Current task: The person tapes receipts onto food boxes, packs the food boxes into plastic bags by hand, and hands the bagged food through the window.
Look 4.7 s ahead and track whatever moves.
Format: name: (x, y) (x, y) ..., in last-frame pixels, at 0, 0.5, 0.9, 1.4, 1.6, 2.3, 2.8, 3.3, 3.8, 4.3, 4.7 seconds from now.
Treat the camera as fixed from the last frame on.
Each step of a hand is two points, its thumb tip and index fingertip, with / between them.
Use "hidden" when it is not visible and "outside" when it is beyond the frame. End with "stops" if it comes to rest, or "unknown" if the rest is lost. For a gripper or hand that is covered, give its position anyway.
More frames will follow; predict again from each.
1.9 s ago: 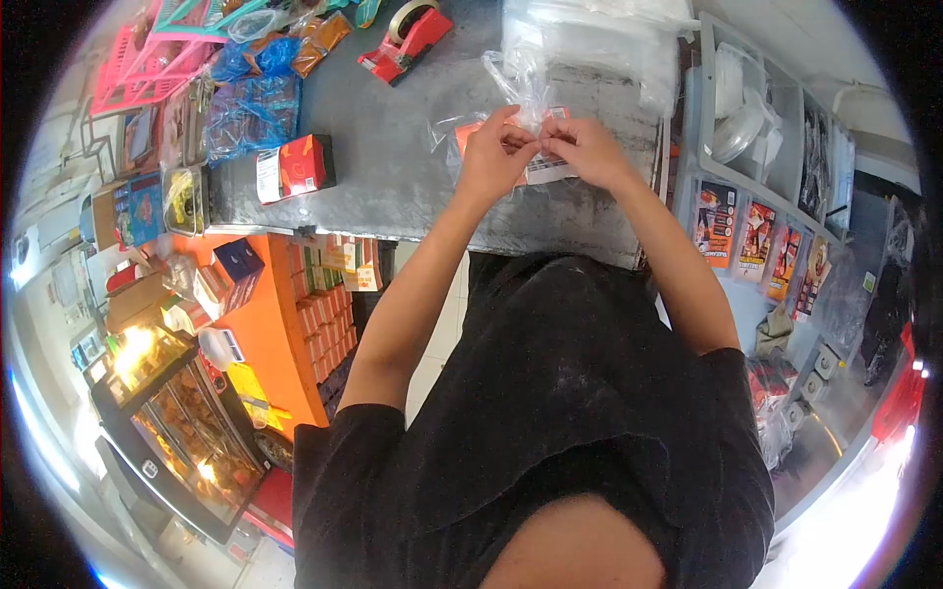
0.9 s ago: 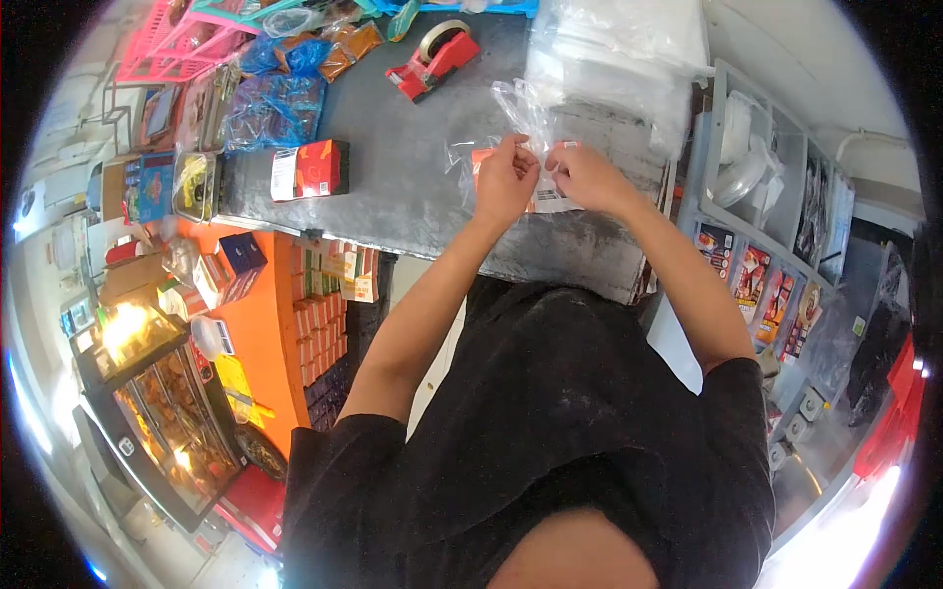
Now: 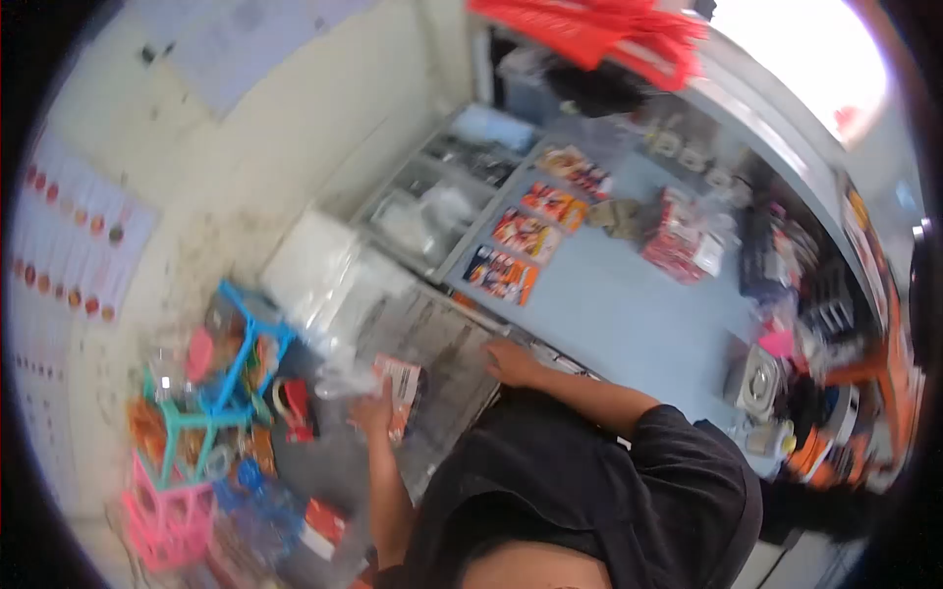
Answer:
orange food box in a clear plastic bag: (392, 395) (393, 408) (484, 423) (628, 328) (680, 317) (680, 318) (672, 315) stops
left hand: (386, 376)/(359, 383) (388, 395)/(392, 388) (440, 402)/(461, 386) (610, 303)/(613, 303) (679, 299)/(675, 301) (642, 301)/(636, 299) (636, 295)/(629, 294) (595, 272)/(573, 262) stops
right hand: (483, 364)/(481, 344) (582, 412)/(588, 400) (613, 384)/(616, 375) (701, 368)/(710, 358) (691, 360)/(705, 341) (695, 339)/(715, 314) (680, 340)/(704, 319) (727, 272)/(731, 266) (708, 244)/(713, 237) (678, 207)/(682, 209) (680, 210)/(684, 211)

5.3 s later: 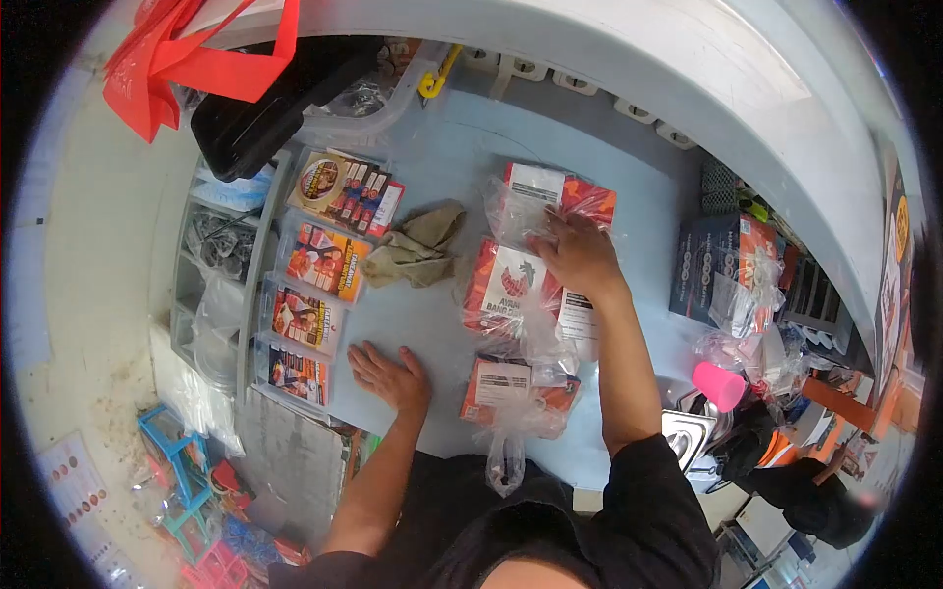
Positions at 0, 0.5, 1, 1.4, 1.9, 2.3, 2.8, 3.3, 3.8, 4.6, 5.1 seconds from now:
red food box in a clear plastic bag: (556, 206) (556, 206) (556, 206) (556, 206) (556, 206) (556, 206) (556, 206) (556, 206) (555, 206) (462, 545) outside
left hand: (401, 344)/(363, 339) (402, 345)/(363, 339) (401, 346)/(362, 341) (402, 349)/(362, 345) (399, 350)/(360, 346) (399, 351)/(360, 346) (399, 352)/(360, 346) (399, 352)/(361, 347) (399, 351)/(360, 346) (321, 412)/(471, 420) (258, 400)/(661, 586)
right hand: (535, 236)/(553, 209) (536, 236)/(552, 207) (533, 237)/(543, 212) (531, 232)/(543, 204) (529, 235)/(547, 208) (538, 233)/(556, 198) (545, 230)/(563, 200) (539, 233)/(566, 199) (559, 209)/(574, 193) outside outside

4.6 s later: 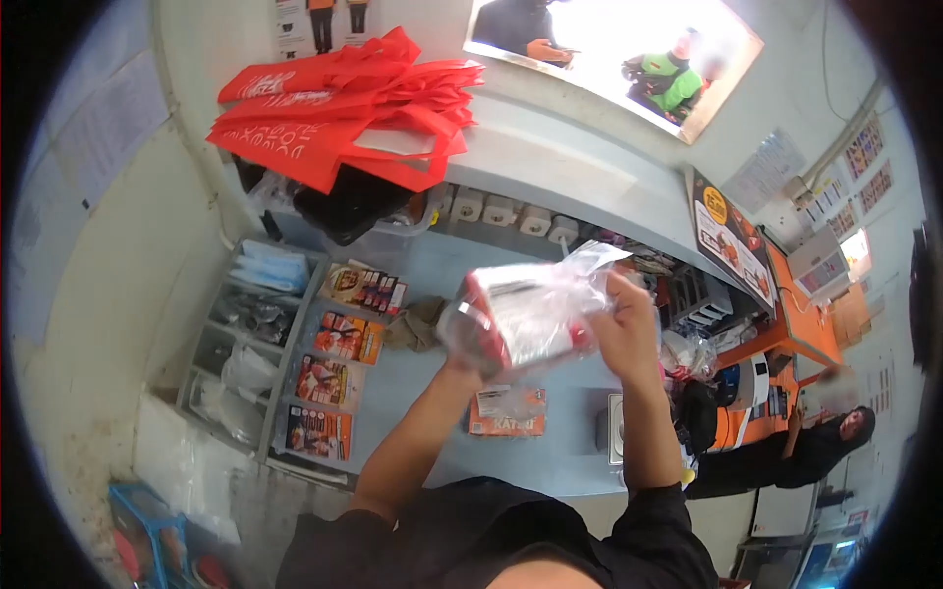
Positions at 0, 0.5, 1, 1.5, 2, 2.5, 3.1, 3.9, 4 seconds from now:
red food box in a clear plastic bag: (530, 317) (536, 291) (599, 104) (569, 80) (567, 71) (583, 67) hidden hidden hidden
left hand: (461, 286)/(514, 281) (496, 217)/(567, 229) (438, 333)/(431, 326) (439, 366)/(423, 351) (439, 365)/(424, 350) (440, 368)/(424, 351) (472, 324)/(463, 312) (484, 316)/(472, 307) (486, 310)/(480, 303)
right hand: (589, 307)/(583, 286) (607, 315)/(599, 287) (635, 74)/(635, 75) (590, 48)/(593, 51) (588, 41)/(595, 46) (628, 79)/(626, 78) (558, 357)/(544, 360) (560, 333)/(543, 332) (554, 336)/(534, 335)

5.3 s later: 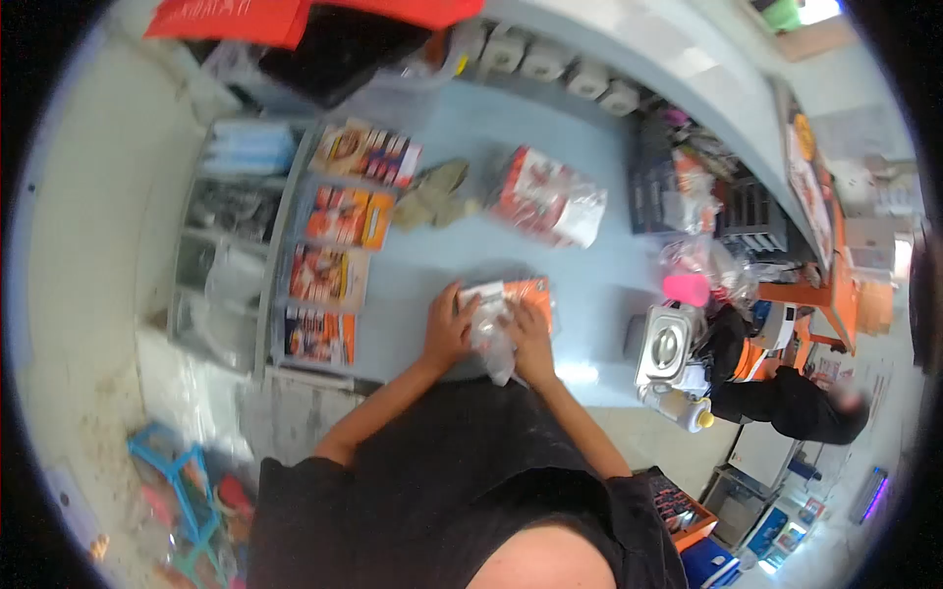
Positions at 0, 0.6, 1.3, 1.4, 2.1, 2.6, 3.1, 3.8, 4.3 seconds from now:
red and white food boxes in a clear plastic bag: (550, 199) (550, 199) (551, 197) (550, 197) (554, 199) (527, 266) stops
left hand: (479, 326)/(477, 293) (489, 306)/(490, 274) (541, 184)/(546, 167) (539, 182)/(545, 167) (543, 189)/(538, 162) (363, 498)/(355, 499) outside outside outside
right hand: (511, 334)/(503, 315) (518, 332)/(522, 302) (547, 237)/(573, 203) (546, 238)/(573, 202) (549, 270)/(564, 227) (500, 338)/(506, 317) (473, 359)/(483, 334) (446, 541)/(438, 529) (418, 572)/(414, 562)

